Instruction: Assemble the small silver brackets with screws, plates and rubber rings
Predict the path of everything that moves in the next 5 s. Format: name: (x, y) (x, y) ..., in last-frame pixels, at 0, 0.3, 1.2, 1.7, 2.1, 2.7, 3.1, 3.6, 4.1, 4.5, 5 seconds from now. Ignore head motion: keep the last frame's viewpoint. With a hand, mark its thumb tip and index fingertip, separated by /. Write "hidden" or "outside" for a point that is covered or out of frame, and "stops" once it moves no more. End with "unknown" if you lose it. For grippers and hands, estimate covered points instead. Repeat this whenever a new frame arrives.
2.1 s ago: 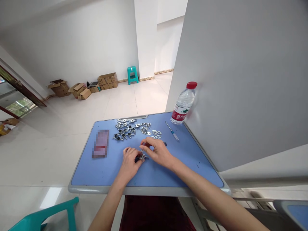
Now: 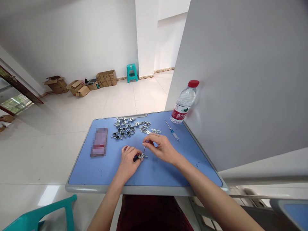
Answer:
right hand: (144, 142)/(145, 146) (143, 145)/(144, 148) (143, 144)/(139, 143) (142, 143)/(143, 146) (144, 145)/(138, 145) (143, 143)/(143, 147) (141, 142)/(143, 147) (140, 148)/(137, 150) (140, 149)/(138, 152) (140, 149)/(138, 152) (137, 150)/(138, 155)

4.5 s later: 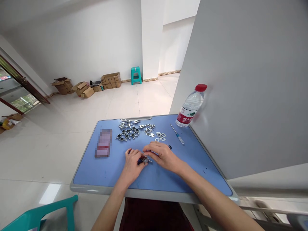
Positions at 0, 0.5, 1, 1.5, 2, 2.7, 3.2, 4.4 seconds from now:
assembled silver and black bracket: (145, 160) (144, 161) (144, 158) (116, 129) (118, 128) hidden hidden hidden
small thin screwdriver: hidden hidden (150, 150) (150, 146) (151, 145) (153, 142) (155, 141) hidden
silver bracket body with black center: hidden hidden hidden hidden hidden (122, 140) (141, 160) (144, 160)
left hand: (145, 161)/(147, 159) (144, 160)/(147, 159) (141, 158)/(142, 157) (117, 131)/(117, 130) (113, 132)/(119, 129) (122, 142)/(125, 137) (138, 161)/(143, 157) (142, 164)/(144, 158)
right hand: (146, 151)/(143, 155) (142, 153)/(143, 157) (146, 147)/(147, 151) (152, 141)/(152, 145) (152, 140)/(152, 145) (156, 136)/(156, 140) (158, 134)/(157, 138) (162, 136)/(159, 138)

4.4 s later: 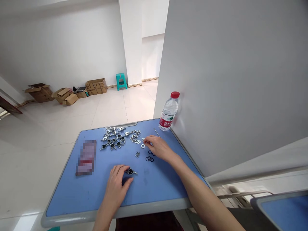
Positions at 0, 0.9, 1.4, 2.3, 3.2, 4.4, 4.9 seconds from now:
silver bracket cover with stem: hidden (135, 141) (133, 149) (133, 173) stops
black rubber ring: hidden hidden hidden hidden (150, 152) (144, 156) (134, 172)
right hand: (147, 143)/(144, 145) (138, 141)/(136, 141) (137, 149)/(137, 151) (137, 165)/(138, 171) (152, 150)/(149, 151) (147, 155)/(146, 159) (140, 172)/(136, 179)

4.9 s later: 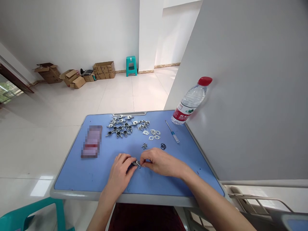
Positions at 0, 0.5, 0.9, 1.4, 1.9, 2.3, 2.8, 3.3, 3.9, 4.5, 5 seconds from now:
oval silver plate: (151, 138) (151, 138) (151, 138) (151, 138) (151, 136) (151, 139) (145, 146) (141, 167) (137, 162) stops
right hand: (145, 164)/(141, 169) (140, 159)/(137, 162) (146, 142)/(141, 143) (156, 135)/(152, 137) (152, 138)/(150, 136) (153, 139)/(153, 139) (148, 143)/(148, 148) (148, 165)/(144, 171) (142, 160)/(140, 164) (145, 160)/(145, 163) (147, 164)/(146, 167)

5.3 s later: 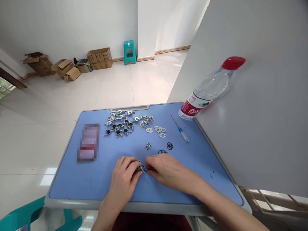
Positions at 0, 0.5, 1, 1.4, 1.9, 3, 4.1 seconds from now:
small silver screw: hidden hidden hidden hidden (149, 147) (145, 163) (141, 167)
right hand: (152, 169)/(152, 174) (151, 169)/(153, 175) (151, 169)/(153, 175) (153, 168)/(153, 173) (154, 147)/(152, 149) (148, 164)/(146, 168) (156, 165)/(151, 174)

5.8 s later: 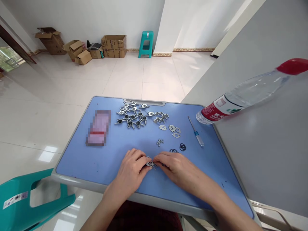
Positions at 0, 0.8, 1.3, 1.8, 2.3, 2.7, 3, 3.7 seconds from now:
small thin screwdriver: hidden hidden hidden hidden hidden (172, 149) (171, 155) (160, 159)
right hand: (159, 160)/(153, 167) (161, 160)/(158, 166) (164, 163)/(165, 172) (162, 162)/(164, 173) (163, 162)/(164, 173) (170, 150)/(159, 142) (170, 148)/(163, 147) (163, 153)/(157, 157)

